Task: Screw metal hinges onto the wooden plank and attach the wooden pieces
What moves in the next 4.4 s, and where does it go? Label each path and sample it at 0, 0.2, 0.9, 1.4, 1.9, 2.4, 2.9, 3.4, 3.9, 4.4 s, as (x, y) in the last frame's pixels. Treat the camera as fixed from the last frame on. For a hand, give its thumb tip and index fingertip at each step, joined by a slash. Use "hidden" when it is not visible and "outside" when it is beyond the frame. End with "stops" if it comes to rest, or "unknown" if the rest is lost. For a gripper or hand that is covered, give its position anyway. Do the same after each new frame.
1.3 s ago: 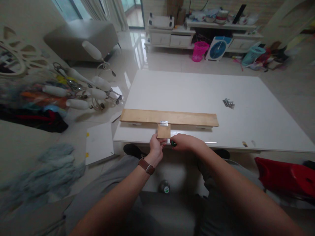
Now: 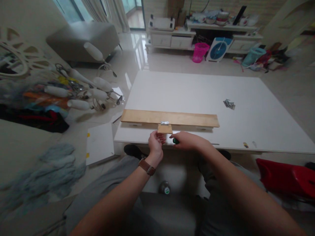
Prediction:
small hinged wooden square: (165, 128) (165, 127) (166, 119) (166, 119) (165, 127) (164, 132) (164, 133) (164, 132) (165, 123) (166, 118)
green-handled screwdriver: (176, 141) (180, 136) (178, 131) (176, 135) (176, 138) (176, 140) (177, 140) (178, 139) (179, 136) (178, 134)
right hand: (175, 146)/(170, 141) (177, 142)/(170, 130) (175, 134)/(170, 120) (173, 139)/(167, 128) (175, 142)/(168, 133) (176, 145)/(173, 142) (176, 145)/(175, 142) (178, 145)/(169, 137) (177, 142)/(170, 125) (175, 138)/(170, 121)

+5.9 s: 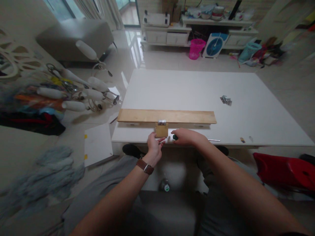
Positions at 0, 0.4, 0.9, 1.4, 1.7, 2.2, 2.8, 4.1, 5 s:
small hinged wooden square: (161, 132) (162, 130) (162, 125) (163, 117) (163, 117) (162, 118) (162, 119) (161, 132) (162, 117)
left hand: (157, 133)/(157, 132) (154, 132)/(155, 131) (152, 129)/(155, 127) (152, 130)/(156, 127) (153, 131)/(156, 128) (153, 131)/(156, 129) (153, 131)/(157, 129) (156, 134)/(156, 132) (154, 130)/(156, 129)
right hand: (175, 142)/(173, 139) (176, 142)/(168, 134) (175, 141)/(166, 127) (173, 136)/(167, 118) (173, 137)/(166, 121) (172, 139)/(166, 125) (173, 139)/(166, 125) (175, 141)/(171, 136) (174, 138)/(168, 120)

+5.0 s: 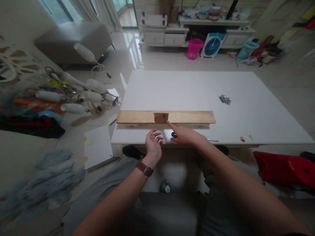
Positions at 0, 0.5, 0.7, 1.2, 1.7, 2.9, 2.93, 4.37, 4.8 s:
small hinged wooden square: (161, 118) (162, 122) (161, 130) (161, 132) stops
green-handled screwdriver: (174, 134) (174, 136) (174, 137) (175, 138) (174, 121) (172, 108) (171, 108) (169, 107) (169, 108)
left hand: (153, 131)/(155, 130) (153, 132)/(156, 130) (154, 132)/(156, 130) (155, 133)/(158, 130) (155, 134)/(156, 131) (157, 135)/(156, 132) (157, 135)/(156, 132) (159, 137)/(156, 132) (159, 137)/(155, 132)
right hand: (173, 139)/(167, 120) (172, 140)/(165, 128) (173, 142)/(170, 136) (174, 141)/(170, 136) (174, 128)/(170, 118) (170, 109)/(173, 96) (169, 109)/(173, 96) (167, 108)/(169, 96) (168, 109)/(168, 99)

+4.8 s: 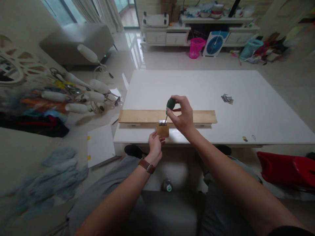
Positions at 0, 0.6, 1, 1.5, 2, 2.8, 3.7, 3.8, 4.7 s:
left hand: (160, 137)/(157, 132) (159, 124)/(154, 118) (168, 112)/(173, 100) (174, 110)/(170, 103) (175, 109)/(172, 103) (174, 112)/(172, 102) (170, 109)/(172, 96) stops
right hand: (169, 109)/(169, 98) (170, 107)/(172, 100) (174, 108)/(171, 100) (176, 114)/(173, 102) (167, 115)/(167, 108) stops

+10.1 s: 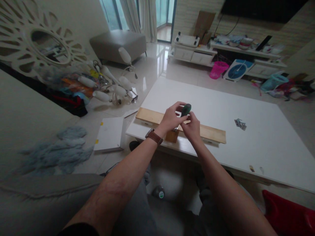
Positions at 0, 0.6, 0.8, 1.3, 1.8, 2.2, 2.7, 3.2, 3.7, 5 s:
green-handled screwdriver: (185, 113) (185, 112) (185, 112) (185, 113) (184, 112) (185, 112) (185, 113) (185, 113) (184, 113) (173, 103)
left hand: (187, 117)/(187, 107) (186, 116)/(187, 106) (187, 117)/(187, 107) (186, 117)/(187, 107) (186, 117)/(187, 107) (187, 117)/(187, 107) (188, 117)/(187, 107) (188, 117)/(187, 107) (188, 117)/(187, 108) (174, 107)/(173, 101)
right hand: (181, 120)/(182, 116) (181, 120)/(182, 116) (180, 120)/(183, 117) (180, 120)/(182, 116) (180, 120)/(182, 115) (181, 120)/(182, 116) (182, 120)/(182, 115) (182, 121)/(182, 115) (181, 121)/(182, 115) (178, 127)/(175, 126)

